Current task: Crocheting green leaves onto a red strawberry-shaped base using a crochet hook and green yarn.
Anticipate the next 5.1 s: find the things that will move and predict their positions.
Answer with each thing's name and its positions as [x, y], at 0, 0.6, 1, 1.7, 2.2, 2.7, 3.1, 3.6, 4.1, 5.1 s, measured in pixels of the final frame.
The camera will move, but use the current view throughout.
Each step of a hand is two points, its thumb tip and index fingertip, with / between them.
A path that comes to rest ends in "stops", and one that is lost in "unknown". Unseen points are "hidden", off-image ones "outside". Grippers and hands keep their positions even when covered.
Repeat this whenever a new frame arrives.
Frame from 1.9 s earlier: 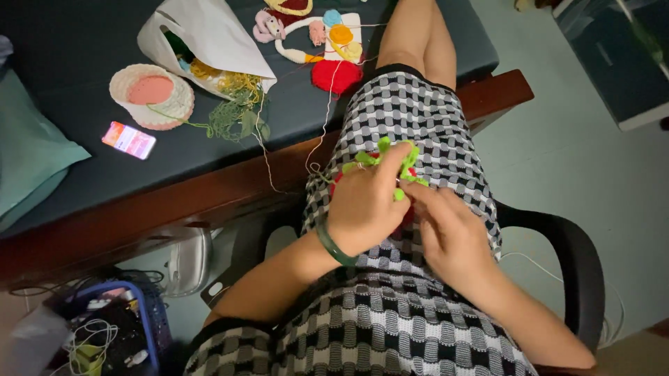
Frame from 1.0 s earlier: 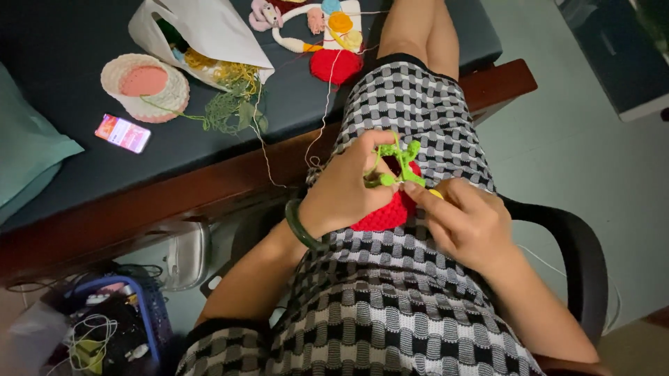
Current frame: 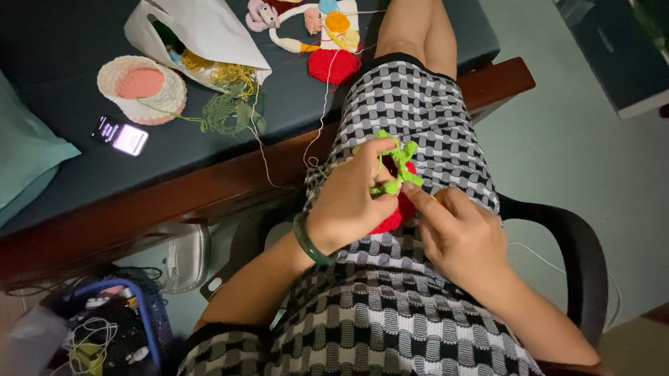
red crocheted strawberry with green leaves: [393, 192] [386, 182] [379, 179] [376, 180] [401, 194] [393, 193] [393, 196] [391, 198] [370, 191] [386, 203]
green yarn: [396, 149] [406, 163] [402, 173] [407, 189] [397, 170] [399, 163] [403, 166] [416, 169] [433, 182] [404, 157]
left hand: [388, 195]/[392, 145] [392, 206]/[404, 153] [396, 201]/[401, 168] [390, 199]/[417, 182] [408, 210]/[398, 157] [390, 202]/[400, 155] [385, 207]/[403, 159] [400, 207]/[421, 159] [402, 209]/[443, 178] [411, 200]/[413, 139]
right hand: [431, 211]/[410, 192] [435, 212]/[413, 198] [436, 213]/[414, 203] [421, 216]/[410, 212] [421, 206]/[420, 191] [438, 208]/[420, 191] [447, 212]/[425, 196] [432, 210]/[414, 194] [431, 205]/[418, 193] [429, 204]/[459, 189]

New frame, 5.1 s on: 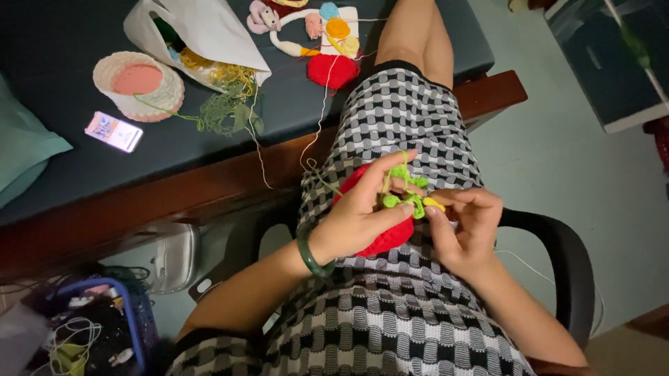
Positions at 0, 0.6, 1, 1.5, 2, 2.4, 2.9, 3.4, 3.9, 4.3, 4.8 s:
yellow-handled crochet hook: [433, 204] [436, 203] [437, 209] [433, 209] [433, 209] [435, 212] [433, 211] [430, 212] [442, 209] [433, 215] [421, 213]
green yarn: [406, 165] [405, 166] [409, 171] [408, 173] [409, 173] [413, 177] [412, 172] [406, 168] [397, 168] [389, 170] [379, 171]
left hand: [411, 207]/[416, 147] [404, 209]/[410, 151] [391, 210]/[414, 161] [392, 207]/[425, 159] [387, 208]/[417, 166] [390, 208]/[421, 175] [405, 212]/[418, 157] [407, 217]/[416, 155] [389, 206]/[402, 158] [383, 209]/[394, 161] [378, 207]/[384, 161]
right hand: [427, 211]/[458, 197] [441, 211]/[466, 195] [438, 214]/[458, 195] [439, 213]/[455, 193] [435, 211]/[451, 185] [443, 216]/[455, 189] [439, 217]/[418, 202] [436, 214]/[411, 195] [448, 215]/[418, 203] [437, 224]/[414, 216] [426, 223]/[406, 215]

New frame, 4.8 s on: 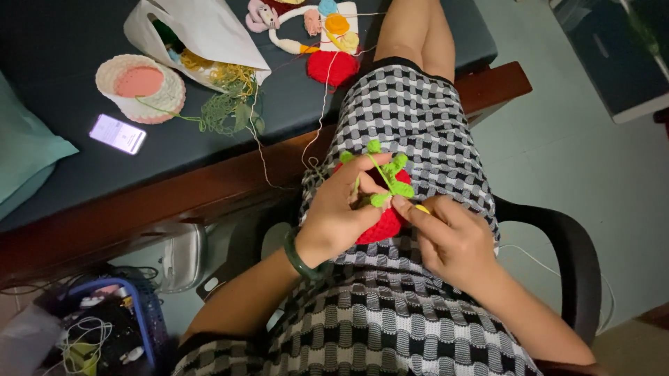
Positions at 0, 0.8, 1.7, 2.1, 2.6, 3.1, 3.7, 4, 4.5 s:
red crocheted strawberry with green leaves: [380, 198] [385, 190] [392, 192] [392, 200] [390, 205] [392, 181] [396, 214] [391, 219] [390, 225]
yellow-handled crochet hook: [421, 209] hidden [417, 201] [437, 199] [430, 207] [428, 202] [442, 203] [431, 200] [437, 206]
green yarn: [377, 167] [375, 170] [385, 166] [380, 159] [397, 166] [401, 173] [396, 155] [397, 149] [406, 158]
left hand: [377, 203]/[383, 157] [388, 201]/[384, 159] [409, 203]/[389, 148] [394, 201]/[382, 136] [388, 205]/[406, 152] [402, 207]/[418, 177] [407, 209]/[417, 131] [395, 205]/[420, 125] [389, 218]/[422, 146]
right hand: [427, 219]/[405, 210] [420, 217]/[399, 204] [421, 206]/[418, 193] [440, 204]/[414, 190] [435, 210]/[409, 185] [432, 208]/[433, 189] [440, 210]/[464, 180] [442, 208]/[437, 202] [463, 219]/[449, 207]

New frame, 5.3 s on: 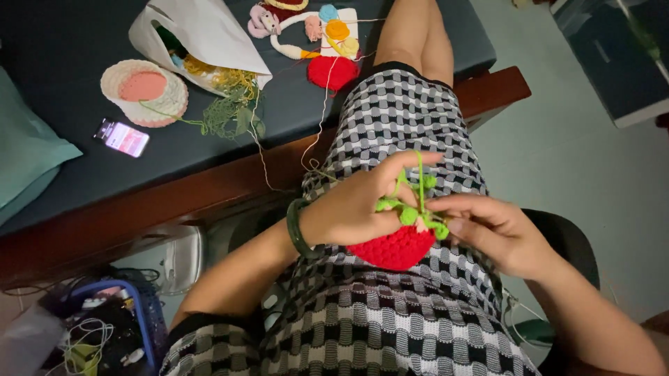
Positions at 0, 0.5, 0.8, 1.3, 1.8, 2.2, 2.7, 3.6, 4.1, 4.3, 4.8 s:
red crocheted strawberry with green leaves: [397, 230] [392, 224] [395, 206] [394, 210] [392, 210] [389, 212] [389, 210] [382, 198] [393, 205] [387, 217] [386, 222]
yellow-handled crochet hook: [437, 217] [434, 210] [437, 209] [441, 206] [445, 204] [438, 208] [430, 205] hidden hidden [438, 206] [423, 212]
green yarn: [420, 172] [407, 163] [409, 168] [402, 168] [390, 159] [386, 159] [385, 160] [388, 177] [382, 164] [385, 161] [406, 181]
left hand: [400, 221]/[438, 159] [409, 213]/[422, 150] [400, 213]/[424, 156] [399, 216]/[414, 156] [389, 203]/[400, 147] [387, 207]/[395, 150] [389, 208]/[394, 150] [399, 206]/[406, 163] [393, 208]/[386, 145] [387, 208]/[396, 145] [393, 214]/[418, 169]
right hand: [454, 228]/[431, 206] [446, 218]/[423, 198] [446, 217]/[424, 199] [445, 218]/[424, 202] [454, 211]/[419, 197] [444, 215]/[413, 205] [438, 216]/[411, 206] [420, 212]/[408, 200] [433, 209]/[416, 197] [434, 214]/[413, 200] [432, 222]/[411, 204]

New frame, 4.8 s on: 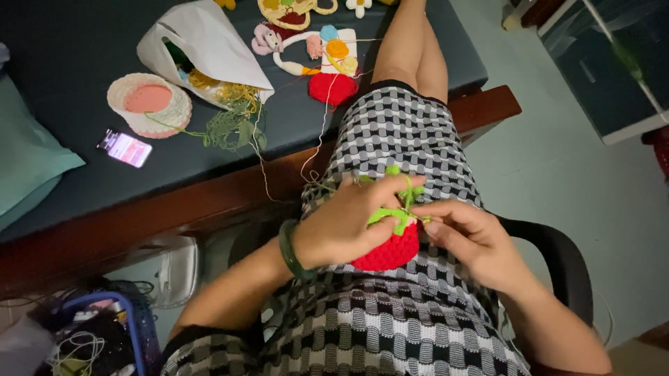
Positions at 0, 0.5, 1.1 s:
red crocheted strawberry with green leaves: [389, 228] [387, 232] [427, 204]
yellow-handled crochet hook: [424, 219] [430, 219] [456, 208]
green yarn: [409, 188] [400, 178] [412, 167]
left hand: [396, 219]/[420, 178] [398, 221]/[413, 164] [418, 184]/[418, 147]
right hand: [432, 229]/[412, 211] [424, 228]/[446, 204] [461, 216]/[462, 196]

